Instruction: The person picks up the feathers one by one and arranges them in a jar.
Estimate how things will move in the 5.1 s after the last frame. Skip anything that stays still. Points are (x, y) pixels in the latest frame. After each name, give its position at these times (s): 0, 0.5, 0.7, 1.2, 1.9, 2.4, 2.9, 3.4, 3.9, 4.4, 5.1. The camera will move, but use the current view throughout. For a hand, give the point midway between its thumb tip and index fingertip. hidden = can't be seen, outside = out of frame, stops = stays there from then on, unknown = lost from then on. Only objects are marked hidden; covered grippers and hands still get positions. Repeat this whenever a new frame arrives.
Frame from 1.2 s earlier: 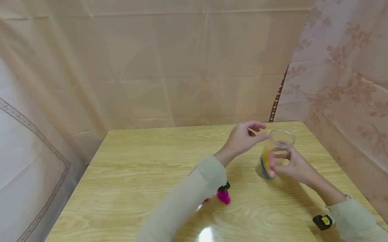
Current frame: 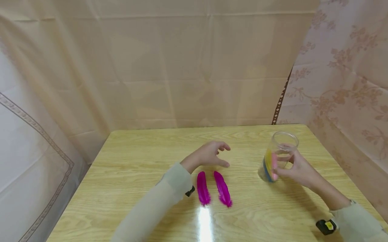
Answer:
magenta feather: (222, 188) (222, 188) (222, 188) (225, 187) (225, 189) (225, 190) (225, 190) (227, 189) (228, 180) (234, 167) (242, 159)
left hand: (231, 158) (222, 173) (224, 175) (224, 178) (222, 180) (222, 179) (220, 178) (220, 177) (218, 170) (222, 163) (229, 156)

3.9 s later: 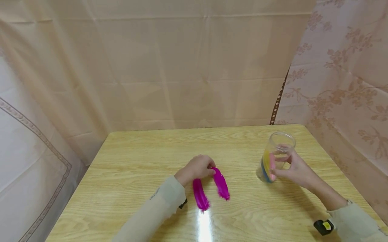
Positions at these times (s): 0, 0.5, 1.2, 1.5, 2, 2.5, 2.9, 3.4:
magenta feather: (221, 182) (226, 169) (232, 160) (230, 158) (235, 159) (244, 157) (252, 156) (273, 149)
left hand: (216, 171) (219, 164) (227, 157) (227, 156) (238, 152) (248, 148) (258, 146) (278, 138)

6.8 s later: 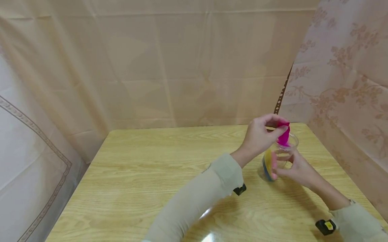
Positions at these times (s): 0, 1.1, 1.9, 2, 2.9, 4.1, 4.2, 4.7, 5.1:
magenta feather: (284, 137) (274, 163) stops
magenta feather: hidden hidden (200, 198) (200, 198) (200, 198) (203, 190) (203, 190) (203, 188) (203, 186)
left hand: (287, 126) (283, 125) (268, 131) (266, 134) (219, 153) (205, 185) stops

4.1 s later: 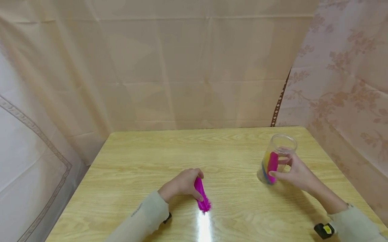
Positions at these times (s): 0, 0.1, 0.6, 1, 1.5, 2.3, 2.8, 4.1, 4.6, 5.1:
magenta feather: (202, 194) (202, 194) (202, 191) (202, 190) (202, 189) (203, 187) (203, 185) (216, 165) (222, 161) (225, 160)
left hand: (204, 189) (204, 189) (204, 188) (204, 188) (204, 186) (204, 184) (205, 180) (215, 159) (219, 154) (223, 153)

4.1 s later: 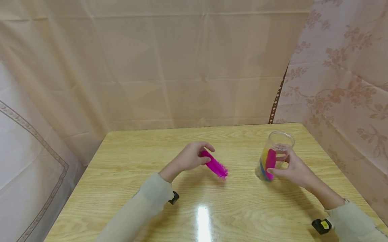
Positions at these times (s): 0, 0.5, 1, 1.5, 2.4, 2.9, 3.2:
magenta feather: (213, 164) (218, 160) (221, 158) (230, 156) (252, 139) (267, 130) (274, 133)
left hand: (212, 157) (217, 153) (220, 151) (230, 149) (249, 132) (265, 123) (274, 125)

